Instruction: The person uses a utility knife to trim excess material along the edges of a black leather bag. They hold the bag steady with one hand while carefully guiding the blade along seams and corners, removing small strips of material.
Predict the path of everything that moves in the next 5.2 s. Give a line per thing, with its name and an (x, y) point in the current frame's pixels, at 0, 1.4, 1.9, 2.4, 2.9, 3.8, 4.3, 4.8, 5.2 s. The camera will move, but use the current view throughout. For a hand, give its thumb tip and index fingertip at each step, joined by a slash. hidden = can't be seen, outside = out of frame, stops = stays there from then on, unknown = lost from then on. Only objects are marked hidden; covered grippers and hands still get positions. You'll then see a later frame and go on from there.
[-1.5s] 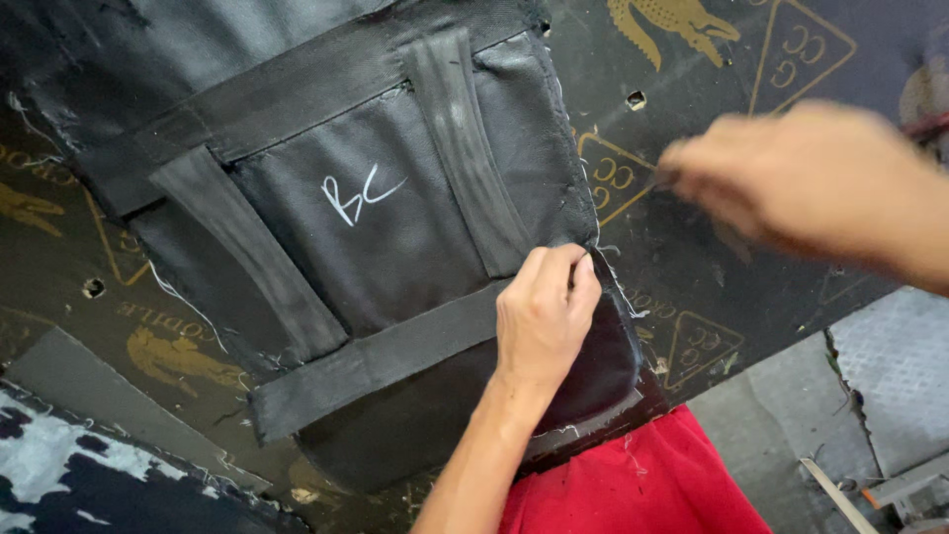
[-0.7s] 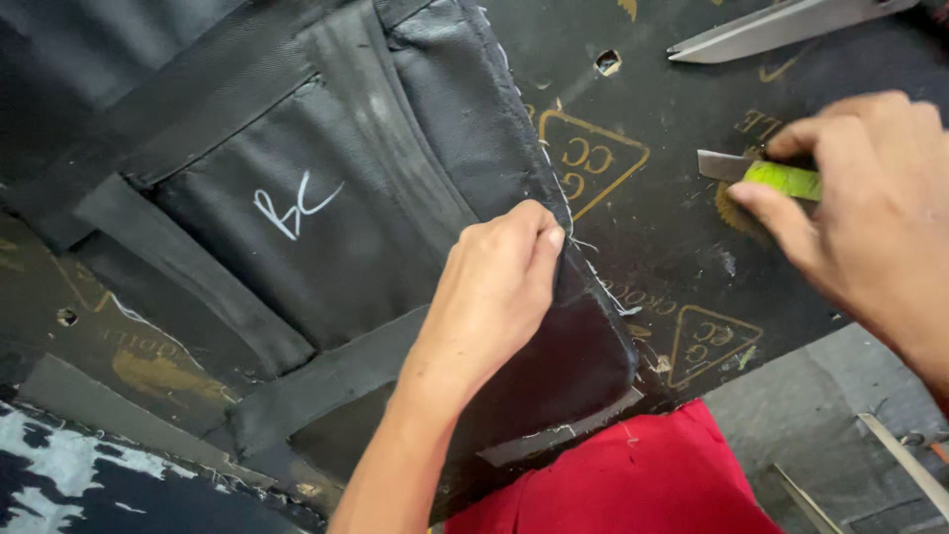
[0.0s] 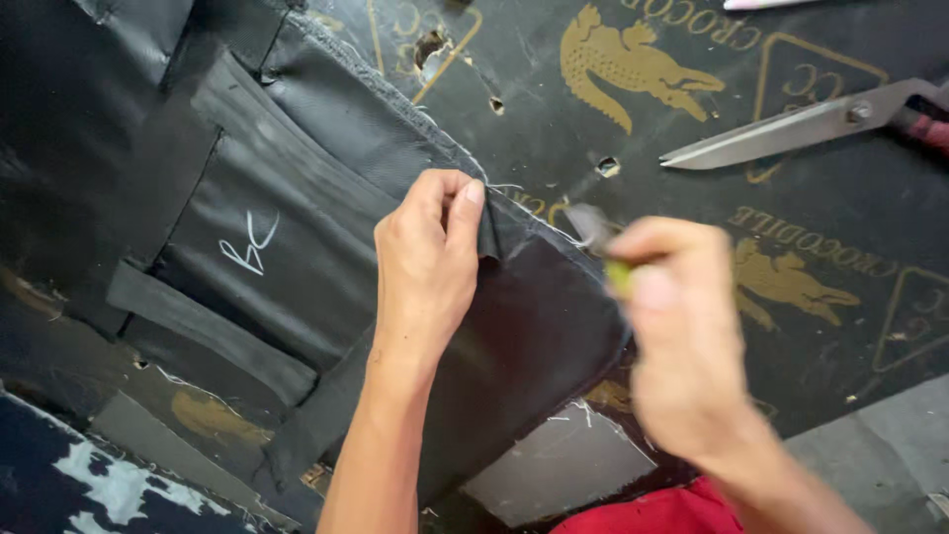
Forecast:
black leather bag panel marked BC: (252, 223) (260, 158) (260, 159) (257, 159) (259, 150) (256, 139) (251, 134) (245, 133) (240, 128)
utility knife with green handle: (608, 258) (492, 235) (484, 236) (532, 239) (500, 194) (481, 205) (493, 207) (474, 184) (479, 193)
left hand: (476, 182)/(472, 187) (454, 199)/(453, 201) (454, 195)/(450, 201) (455, 197)/(451, 204) (445, 159)/(441, 163) (432, 148)/(428, 153) (422, 157)/(422, 156) (438, 145)/(434, 136) (432, 155)/(430, 140)
right hand: (645, 282)/(634, 252) (499, 249)/(510, 215) (491, 245)/(498, 209) (534, 248)/(581, 209) (500, 203)/(522, 190) (483, 206)/(499, 209) (497, 212)/(513, 214) (479, 191)/(492, 203) (489, 202)/(499, 214)

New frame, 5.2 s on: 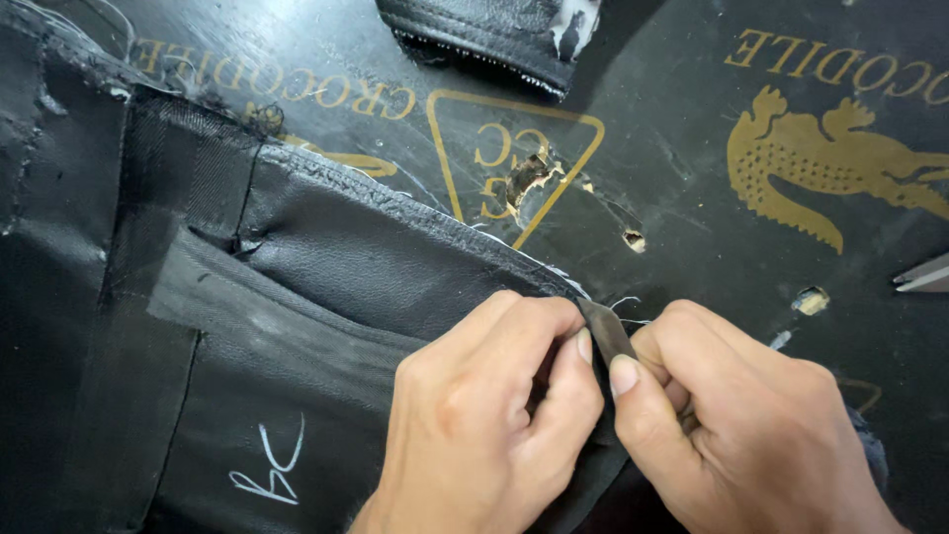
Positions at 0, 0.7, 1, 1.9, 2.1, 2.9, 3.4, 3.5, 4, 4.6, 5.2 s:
utility knife with green handle: (620, 356) (627, 371) (621, 371) (623, 369) (619, 362) (619, 364) (625, 366) (618, 368) (605, 378) (604, 381) (626, 398)
left hand: (580, 345)/(578, 326) (572, 344)/(569, 329) (571, 355)/(569, 338) (574, 354)/(571, 334) (576, 353)/(573, 333) (570, 354)/(566, 336) (555, 358)/(551, 346) (552, 356)/(552, 344) (513, 361)/(513, 351) (516, 377)/(516, 363) (478, 386)/(474, 382)
right hand: (635, 367)/(654, 382) (636, 385)/(667, 399) (630, 383)/(666, 403) (634, 383)/(643, 381) (629, 376)/(637, 373) (630, 385)/(651, 385) (636, 385)/(651, 386) (629, 388)/(648, 389) (630, 408)/(627, 389) (623, 402)/(647, 399) (629, 405)/(666, 407)

